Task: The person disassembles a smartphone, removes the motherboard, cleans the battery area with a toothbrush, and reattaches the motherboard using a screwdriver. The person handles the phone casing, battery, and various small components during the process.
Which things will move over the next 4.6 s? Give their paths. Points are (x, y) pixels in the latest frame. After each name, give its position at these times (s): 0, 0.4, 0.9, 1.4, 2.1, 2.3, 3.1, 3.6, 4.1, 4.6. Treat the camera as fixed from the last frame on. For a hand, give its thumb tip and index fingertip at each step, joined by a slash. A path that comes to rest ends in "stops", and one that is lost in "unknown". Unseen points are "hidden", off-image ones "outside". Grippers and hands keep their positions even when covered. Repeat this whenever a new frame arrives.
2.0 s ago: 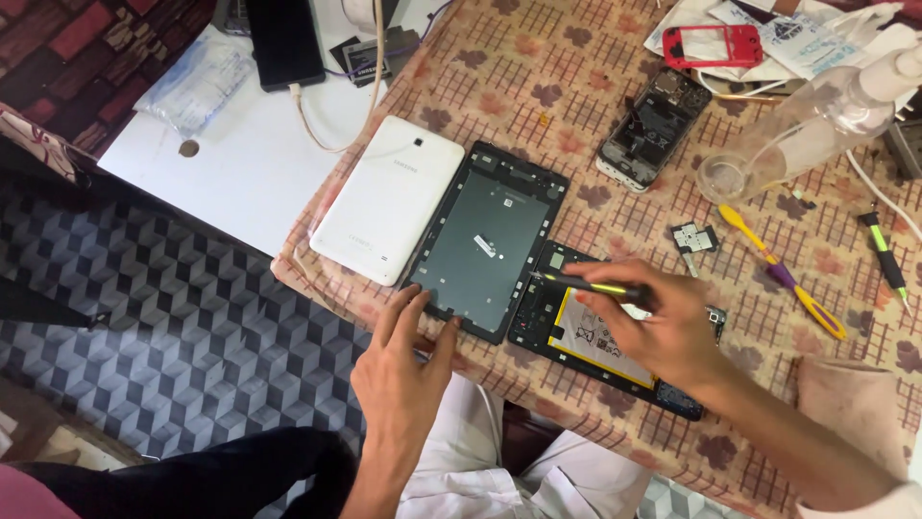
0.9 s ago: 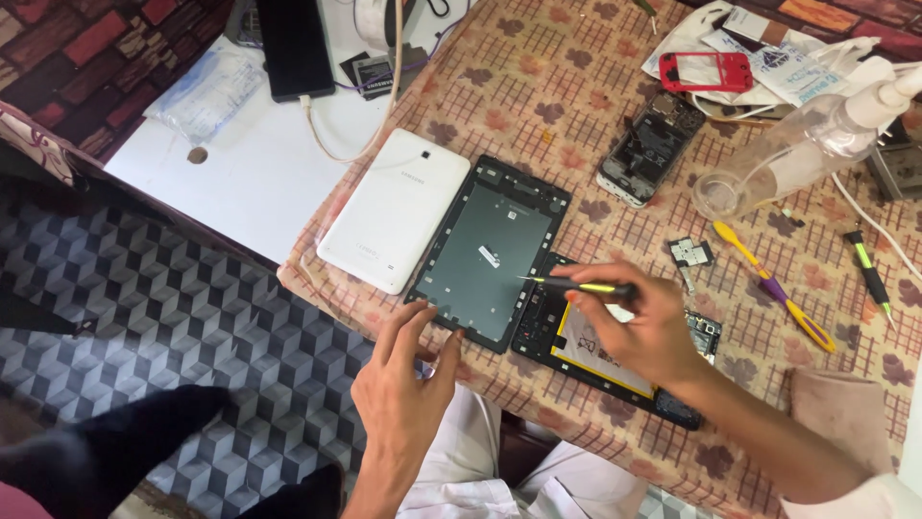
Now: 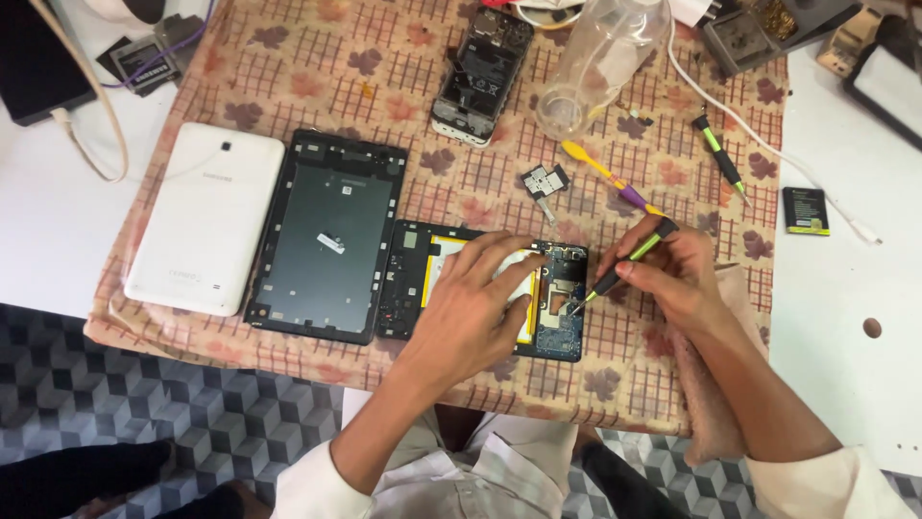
black and green precision screwdriver: (624, 267) (607, 273) (599, 272) (601, 270) (606, 268) (610, 268) (609, 274) stops
left hand: (521, 305)/(542, 257) (523, 297)/(538, 242) (520, 308)/(538, 241) (534, 312)/(531, 233) (542, 314)/(535, 233) (541, 316)/(534, 235) (539, 323)/(540, 239) (530, 310)/(541, 239) stops
right hand: (625, 269)/(626, 252) (610, 276)/(610, 261) (605, 275)/(603, 260) (606, 274)/(605, 261) (611, 271)/(610, 257) (615, 269)/(612, 257) (614, 278)/(613, 263) stops

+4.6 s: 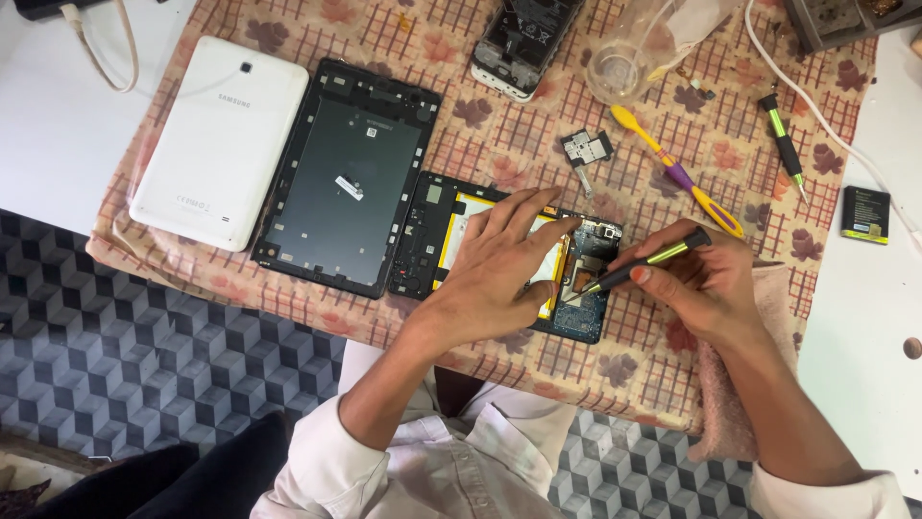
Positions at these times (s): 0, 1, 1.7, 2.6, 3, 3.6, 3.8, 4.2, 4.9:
black and green precision screwdriver: (638, 267) (636, 266) (635, 265) (663, 255) (661, 255) (644, 271) (640, 272) stops
left hand: (547, 292)/(570, 221) (551, 325)/(578, 227) (555, 301)/(576, 221) (558, 304)/(569, 214) (563, 309)/(569, 214) (558, 303)/(576, 217) (552, 295)/(578, 216) stops
right hand: (640, 270)/(643, 255) (635, 271)/(640, 255) (632, 268)/(634, 255) (659, 259)/(663, 243) (658, 257)/(663, 241) (643, 274)/(648, 258) (640, 276)/(645, 260) stops

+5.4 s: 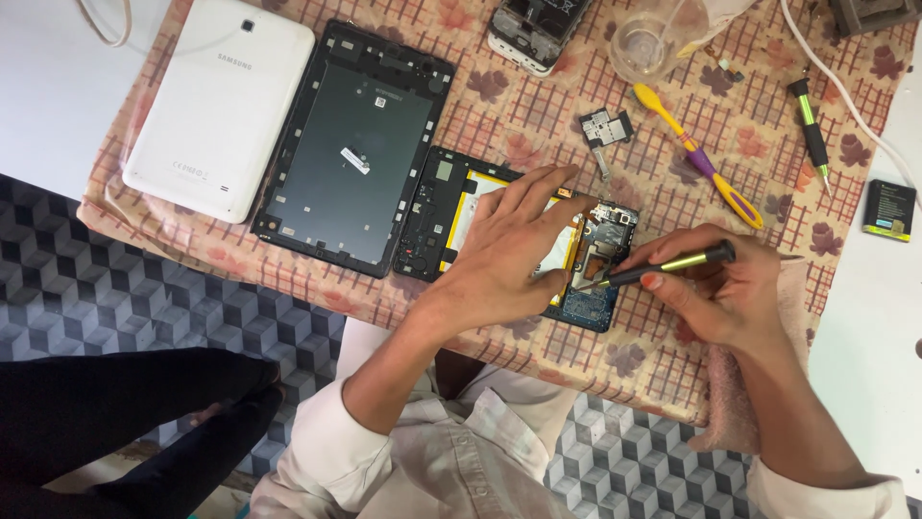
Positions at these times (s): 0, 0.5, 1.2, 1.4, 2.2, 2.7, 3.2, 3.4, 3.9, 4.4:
black and green precision screwdriver: (655, 270) (645, 282) (624, 282) (621, 281) (633, 259) (620, 285) (629, 275) (631, 288) (625, 286) (616, 286)
right hand: (652, 277)/(659, 259) (637, 281)/(674, 244) (601, 302)/(674, 246) (594, 298)/(619, 261) (598, 290)/(609, 267) (612, 305)/(636, 269) (604, 302)/(662, 255) (606, 307)/(630, 266) (600, 301)/(655, 245) (589, 305)/(619, 271)

